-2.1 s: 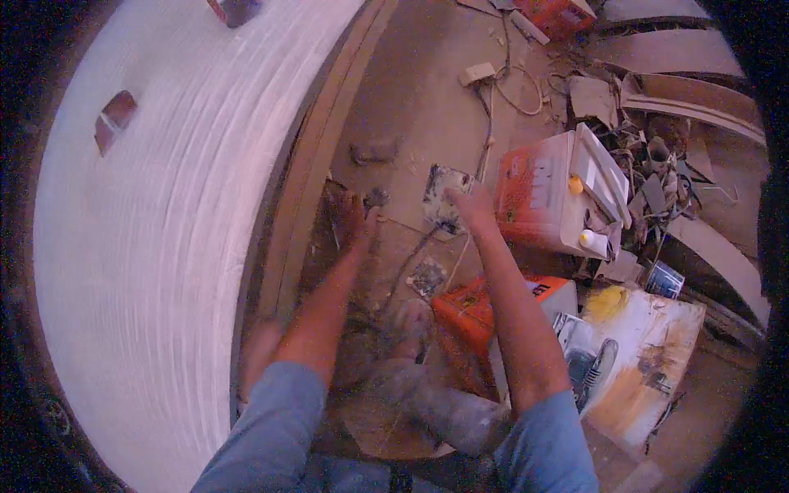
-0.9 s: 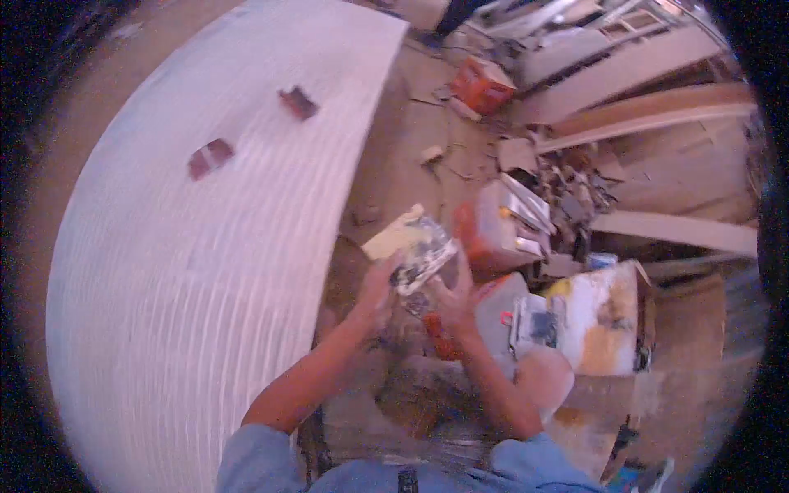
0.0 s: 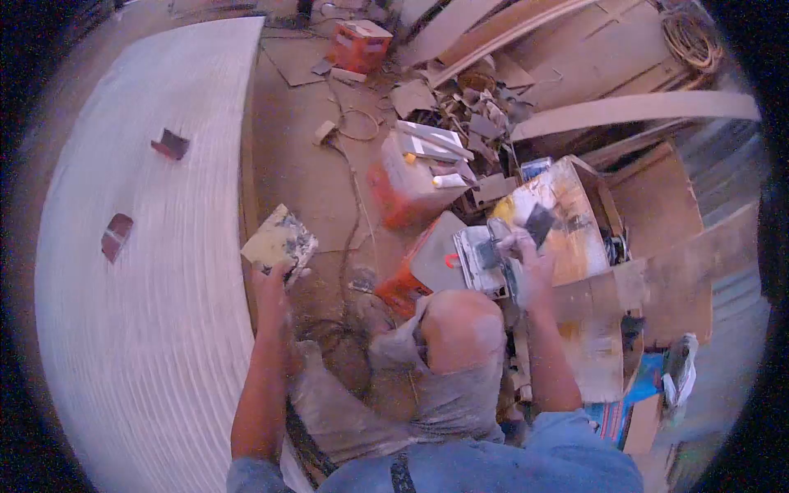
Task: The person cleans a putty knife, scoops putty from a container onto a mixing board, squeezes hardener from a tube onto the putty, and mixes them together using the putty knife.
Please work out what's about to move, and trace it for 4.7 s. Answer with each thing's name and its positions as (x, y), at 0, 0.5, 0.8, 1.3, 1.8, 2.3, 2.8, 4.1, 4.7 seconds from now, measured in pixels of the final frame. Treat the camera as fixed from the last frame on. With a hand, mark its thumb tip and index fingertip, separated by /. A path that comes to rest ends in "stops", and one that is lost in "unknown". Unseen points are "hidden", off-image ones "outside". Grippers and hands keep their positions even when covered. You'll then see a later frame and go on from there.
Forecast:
putty-stained mixing board: (280, 244) (287, 237) (286, 237) (282, 240) (290, 240) (285, 242) (286, 239) (291, 240) (295, 239)
dark putty knife: (535, 228) (491, 347) (491, 361) (490, 380) (489, 393) (505, 394) (523, 378) (492, 346) (466, 390)
round metal can lid: hidden (482, 378) (470, 386) (472, 388) (469, 390) (478, 388) (500, 378) (456, 275) (456, 275)
left hand: (283, 260)/(279, 246) (274, 251)/(283, 248) (271, 251)/(277, 247) (269, 258)/(274, 255) (275, 254)/(281, 250) (271, 254)/(275, 250) (271, 253)/(274, 251) (276, 247)/(288, 244) (277, 236)/(289, 234)
right hand: (519, 239)/(514, 228) (491, 347)/(491, 341) (479, 377)/(485, 366) (485, 379)/(490, 372) (484, 398)/(491, 396) (497, 393)/(498, 393) (520, 381)/(526, 377) (485, 348)/(491, 340) (471, 388)/(474, 383)

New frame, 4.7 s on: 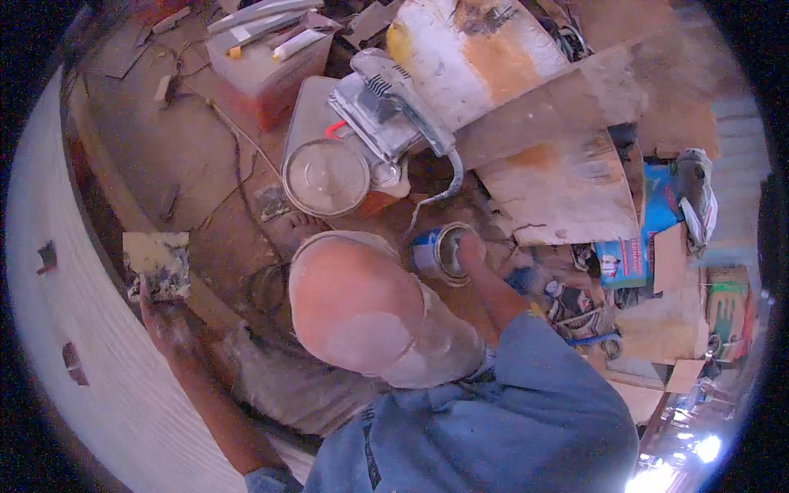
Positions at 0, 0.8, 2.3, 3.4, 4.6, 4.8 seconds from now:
putty-stained mixing board: (157, 265) (175, 251) (220, 287) (164, 254) (240, 330) (218, 288)
dark putty knife: (455, 250) (519, 234) (356, 118) (478, 234) (322, 221) (495, 189)
left hand: (139, 285)/(152, 263) (149, 280)/(154, 257) (182, 339)/(166, 291) (137, 317)/(134, 276) (195, 363)/(197, 292) (172, 340)/(171, 293)
right hand: (459, 246)/(460, 239) (535, 233)/(532, 231) (406, 166)/(360, 118) (482, 233)/(485, 232) (401, 251)/(363, 233) (508, 210)/(500, 192)

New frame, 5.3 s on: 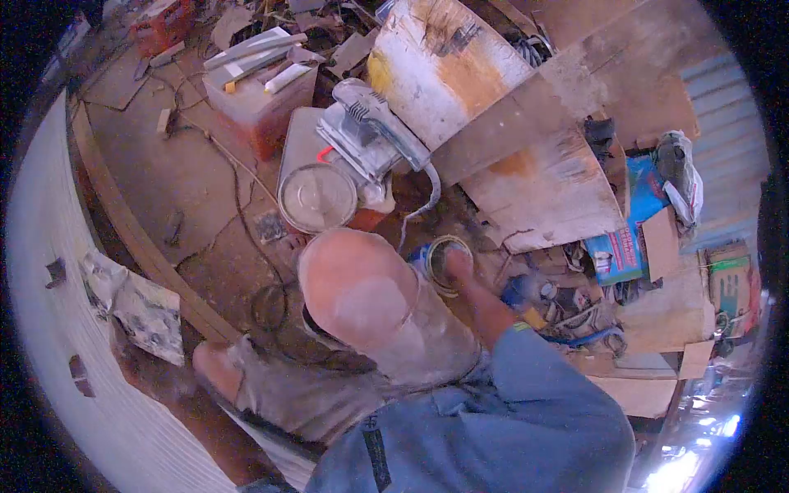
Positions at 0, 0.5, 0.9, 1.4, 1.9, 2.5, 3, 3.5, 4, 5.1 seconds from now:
putty-stained mixing board: (133, 307) (172, 288) (256, 290) (232, 307) (118, 290) (141, 274) (139, 277) (141, 276) (143, 277) (156, 274)
dark putty knife: (473, 238) (480, 253) (495, 189) (246, 238) (363, 117) (348, 219) (467, 173) (488, 267) hidden hidden
round metal can lid: (318, 197) (318, 197) (318, 197) (318, 197) (318, 197) (315, 194) (390, 184) (456, 260) (452, 254) hidden
left hand: (134, 334)/(121, 311) (140, 321)/(144, 295) (209, 312)/(207, 275) (191, 330)/(195, 280) (114, 340)/(109, 300) (131, 300)/(133, 279) (136, 305)/(140, 281) (134, 308)/(138, 282) (136, 306)/(141, 281) (144, 297)/(148, 288)
right hand: (443, 260)/(447, 255) (491, 253)/(491, 249) (520, 210)/(501, 188) (305, 276)/(249, 252) (369, 143)/(349, 111) (350, 224)/(341, 210) (441, 183)/(446, 170) (475, 270)/(480, 269) (467, 260)/(474, 256) (285, 106)/(282, 92)

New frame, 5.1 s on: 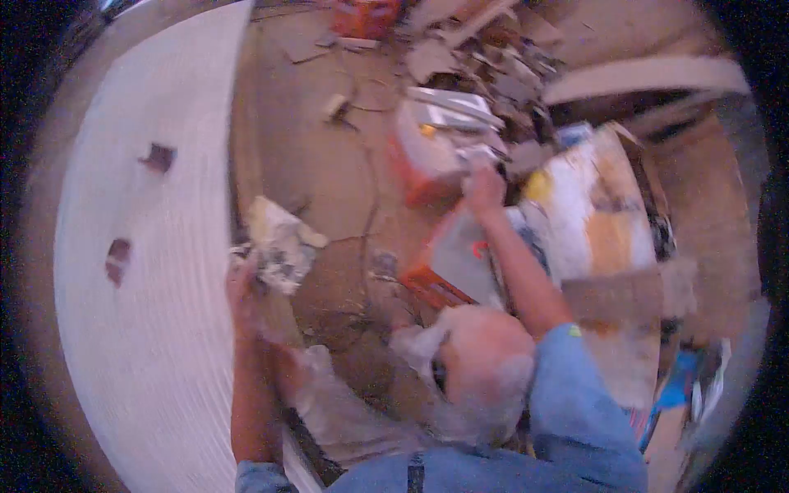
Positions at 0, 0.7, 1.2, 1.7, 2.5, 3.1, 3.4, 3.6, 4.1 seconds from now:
white hardener tube with yellow nozzle: (477, 153) (456, 166) (379, 158) (332, 209) (334, 212) (332, 210) (333, 210) (329, 211) (339, 208)
right hand: (470, 185)/(473, 170) (454, 147)/(451, 131) (351, 184)/(357, 156) (322, 232)/(316, 207) (332, 224)/(318, 211) (333, 221)/(315, 211) (335, 222)/(319, 213) (333, 222)/(317, 213) (326, 227)/(316, 209)

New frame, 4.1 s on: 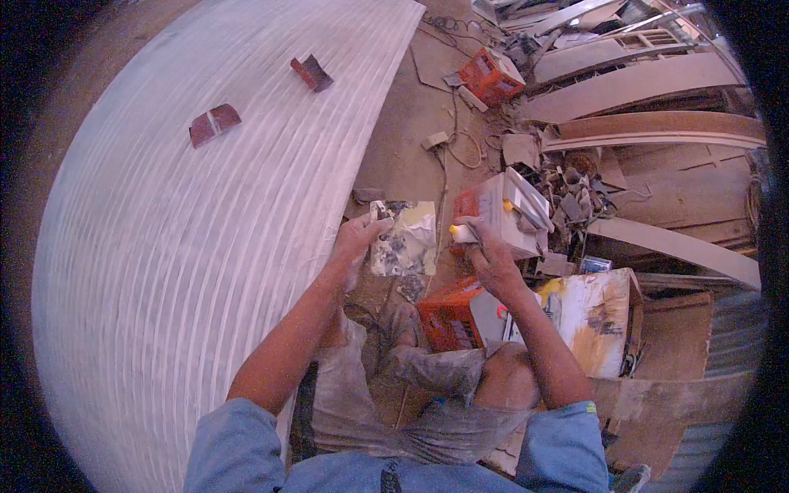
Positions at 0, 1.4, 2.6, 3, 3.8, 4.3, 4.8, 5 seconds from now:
dark putty knife: hidden hidden hidden hidden (468, 227) (518, 225) (550, 224) (566, 239)
white hardener tube with yellow nozzle: (465, 233) (456, 230) (452, 229) (455, 227) (457, 225) (455, 225) (528, 239) (546, 246)
right hand: (466, 242)/(464, 226) (463, 244)/(459, 226) (458, 240)/(459, 221) (467, 237)/(461, 219) (472, 236)/(463, 219) (465, 237)/(462, 224) (536, 229)/(535, 222) (552, 238)/(555, 237)

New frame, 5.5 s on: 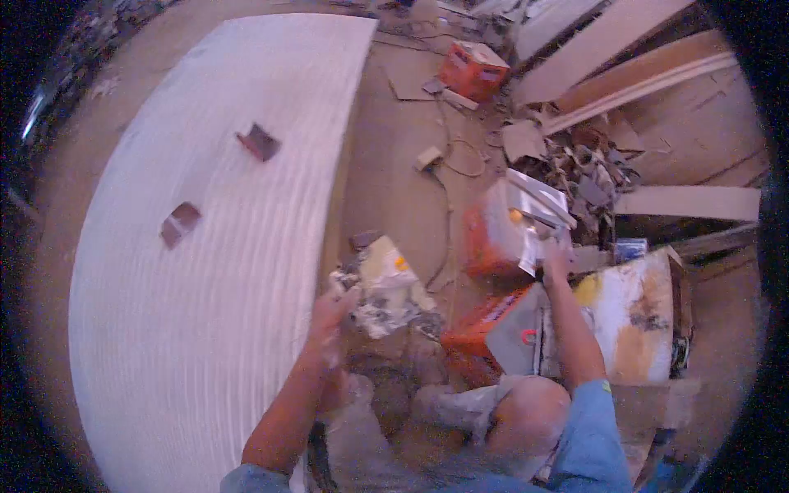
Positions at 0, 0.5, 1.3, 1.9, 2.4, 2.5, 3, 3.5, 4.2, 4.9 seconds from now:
putty-stained mixing board: (382, 287) (430, 334) (327, 283) (302, 266) (358, 262) (370, 269) (395, 279) (378, 270) (577, 222) hidden
dark putty knife: (545, 230) (515, 329) (586, 423) (563, 431) (573, 432) (576, 430) hidden hidden hidden hidden
left hand: (355, 293)/(359, 287) (388, 343)/(408, 318) (289, 305)/(317, 277) (268, 299)/(295, 272) (324, 304)/(339, 273) (330, 299)/(358, 283) (382, 330)/(377, 298) (353, 311)/(361, 296) (585, 230)/(549, 243) unknown
right hand: (546, 234)/(553, 223) (519, 348)/(512, 306) (587, 429)/(592, 412) (557, 426)/(569, 407) (567, 427)/(577, 407) (568, 428)/(579, 407) (524, 466)/(539, 445) (520, 461)/(531, 437) (552, 351)/(552, 340) unknown

